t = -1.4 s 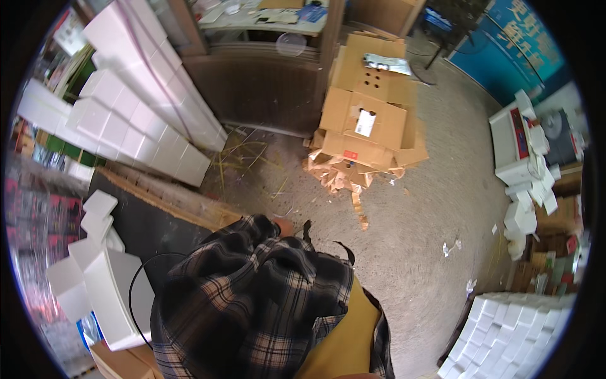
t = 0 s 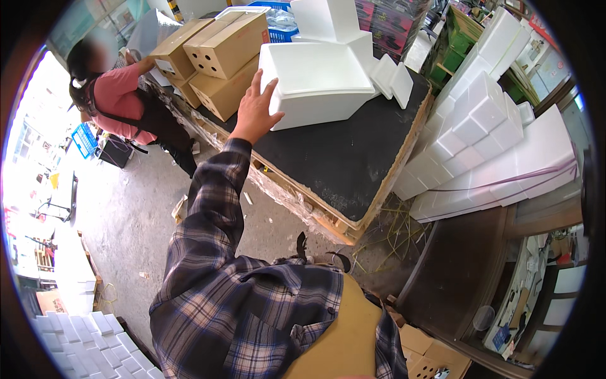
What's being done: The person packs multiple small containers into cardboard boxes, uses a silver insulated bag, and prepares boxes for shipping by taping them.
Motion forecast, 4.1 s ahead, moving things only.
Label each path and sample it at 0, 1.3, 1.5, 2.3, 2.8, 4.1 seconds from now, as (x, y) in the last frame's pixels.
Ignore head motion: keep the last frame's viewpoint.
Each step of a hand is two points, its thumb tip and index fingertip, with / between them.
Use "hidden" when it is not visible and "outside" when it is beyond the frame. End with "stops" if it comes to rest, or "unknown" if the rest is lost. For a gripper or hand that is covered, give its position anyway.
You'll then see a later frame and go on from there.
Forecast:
white foam box: (317, 83) (342, 114) (348, 121) (394, 132) outside outside
cardboard box with round holes: (227, 43) (227, 43) (227, 43) (227, 43) (226, 45) (202, 38)
strip of clear packing tape: hidden (219, 29) (219, 29) (219, 29) (218, 31) (202, 12)
left hand: (279, 113)/(276, 82) (312, 166)/(325, 148) (305, 165)/(324, 148) (195, 97)/(197, 92) (211, 64)/(213, 64) (186, 11)/(194, 16)
right hand: (381, 300)/(378, 301) (387, 152)/(384, 146) (374, 137)/(391, 136) (416, 148)/(418, 145) (416, 4)/(417, 5) outside

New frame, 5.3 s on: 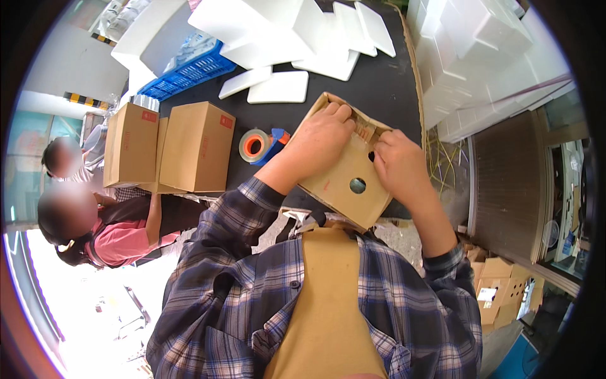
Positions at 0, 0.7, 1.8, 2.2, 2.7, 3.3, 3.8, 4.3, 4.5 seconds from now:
cardboard box with round holes: (343, 163) (345, 160) (345, 153) (345, 152) (354, 150) (352, 148) (364, 159) (358, 151) (367, 146)
strip of clear packing tape: (364, 131) (369, 108) (328, 169) (351, 155) (464, 82) hidden hidden hidden hidden
left hand: (340, 138)/(351, 125) (297, 175)/(282, 148) (342, 189)/(334, 146) (345, 189)/(334, 147) (341, 186)/(331, 145) (322, 140)/(320, 119) (293, 143)/(293, 138) (278, 159)/(269, 142) (269, 165)/(264, 143)
right hand: (379, 156)/(380, 152) (367, 110)/(379, 113) (332, 165)/(347, 170) (365, 140)/(378, 154) (520, 50)/(510, 44) (335, 168)/(338, 163) (425, 195)/(432, 184) (399, 181)/(415, 161) (406, 186)/(412, 165)

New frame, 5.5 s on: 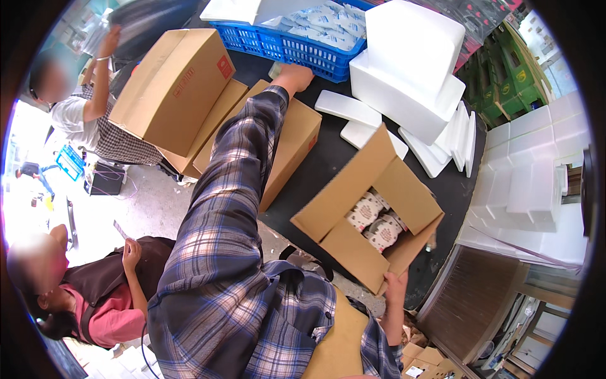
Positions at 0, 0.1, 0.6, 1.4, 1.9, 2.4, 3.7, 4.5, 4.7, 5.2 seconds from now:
white foam box: (237, 9) (237, 9) (254, 16) (293, 37) (508, 146) (438, 239) (441, 299) stops
cardboard box with round holes: (371, 216) (359, 207) (353, 187) (340, 224) (355, 211) (359, 226) (439, 261) stops
blue and orange tape dispenser: (282, 72) (283, 76) (296, 80) stops
silver insulated bag with white lining: (151, 21) (151, 21) (170, 10) outside hidden (503, 237) (497, 267) (494, 257) (499, 256) (489, 271)
small cup pack in patterned sleeve: hidden hidden hidden hidden hidden (323, 216) (313, 197) (314, 208) (322, 210) (529, 255)
small cup pack in patterned sleeve: (365, 211) (350, 202) (337, 179) stops
small cup pack in patterned sleeve: (384, 232) (372, 223) (364, 198) hidden hidden hidden (378, 209) stops
left hand: (302, 82)/(304, 81) (301, 87)/(304, 83) (199, 175)/(202, 170) (176, 69)/(156, 38) (352, 202)/(354, 186) (310, 261)/(306, 257) (313, 210)/(296, 184) (318, 213)/(302, 187) (325, 217)/(308, 190) (516, 262)/(530, 219)
right hand: (386, 275)/(398, 254) (379, 268)/(393, 247) (380, 237)/(389, 218) (337, 36)/outside (538, 233)/(552, 220) (436, 284)/(446, 275) (482, 319)/(485, 314) (475, 319)/(478, 314) (474, 315)/(479, 309) (462, 329)/(471, 323)

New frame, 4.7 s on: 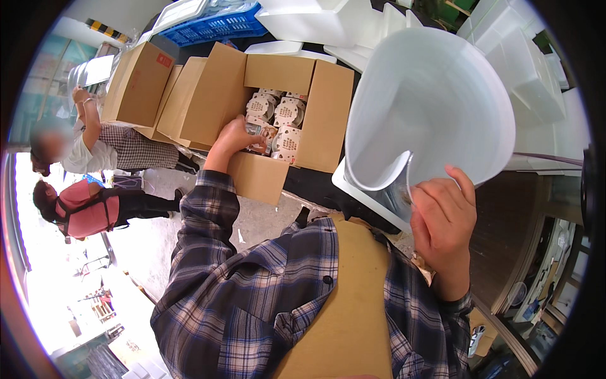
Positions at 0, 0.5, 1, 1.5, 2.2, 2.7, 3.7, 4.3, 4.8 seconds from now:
silver insulated bag with white lining: (428, 114) (429, 143) (421, 125) (426, 123) (403, 144) stops
small cup pack in patterned sleeve: (259, 135) (457, 81) (394, 123) (380, 122) (388, 120) stops
small cup pack in patterned sleeve: (261, 107) (261, 107) (261, 107) (261, 107) (261, 107) (267, 107) (415, 134) stops
left hand: (261, 140)/(245, 123) (438, 99)/(442, 44) (382, 140)/(399, 107) (374, 128)/(387, 103) (409, 115)/(420, 101) (265, 114)/(253, 99) (429, 145)/(418, 116) (407, 145)/(419, 129) (276, 140)/(266, 116)
right hand: (420, 208)/(417, 193) (404, 231)/(406, 215) (416, 234)/(417, 225) (448, 225)/(457, 198) (467, 218)/(483, 188) (434, 173)/(437, 161) (413, 190)/(434, 167) (414, 194)/(432, 173) (428, 204)/(441, 187)

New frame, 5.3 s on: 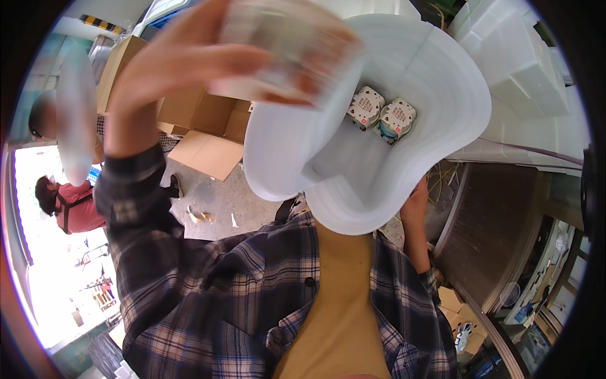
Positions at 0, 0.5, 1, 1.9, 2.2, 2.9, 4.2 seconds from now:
small cup pack in patterned sleeve: (289, 52) (366, 150) (370, 148) stops
small cup pack in patterned sleeve: (249, 104) (249, 104) (265, 100) (342, 136) stops
small cup pack in patterned sleeve: (237, 86) (237, 86) (237, 86) (237, 86) (237, 86) (237, 86) (353, 146)
left hand: (265, 80)/(276, 26) (373, 150)/(375, 117) (266, 113)/(251, 96) (357, 137)/(351, 117) (348, 147)/(354, 120) (243, 91)/(243, 96) (375, 136)/(377, 103)
right hand: (393, 177)/(413, 153) (389, 175)/(408, 152) (402, 187)/(419, 164) (385, 171)/(406, 149) (388, 171)/(406, 149) (402, 178)/(413, 160) (407, 240)/(406, 232)

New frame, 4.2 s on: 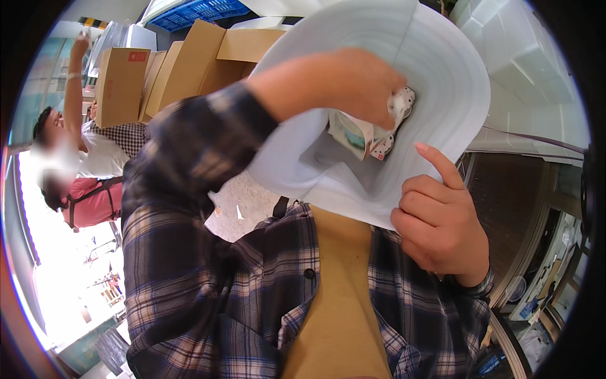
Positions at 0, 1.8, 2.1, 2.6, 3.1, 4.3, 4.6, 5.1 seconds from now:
silver insulated bag with white lining: (374, 114) (371, 112) (361, 105) (370, 116) (375, 115) (485, 231) (485, 231) (383, 130)
small cup pack in patterned sleeve: (360, 128) (368, 159) stops
small cup pack in patterned sleeve: (268, 71) (268, 71) (283, 63) (243, 75) (281, 86) (539, 193) (542, 143) (384, 113)
left hand: (383, 121)/(388, 90) (269, 83)/(267, 90) (292, 66)/(285, 62) (191, 74)/(202, 67) (281, 94)/(276, 73) (398, 163)/outside (414, 113)/(548, 105) (363, 111)/(396, 80)
right hand: (409, 228)/(408, 219) (430, 232)/(427, 217) (396, 237)/(397, 211) (370, 243)/(363, 237) (392, 246)/(383, 233) (507, 148)/(474, 70) (449, 73)/(488, 46) (383, 254)/(384, 231)

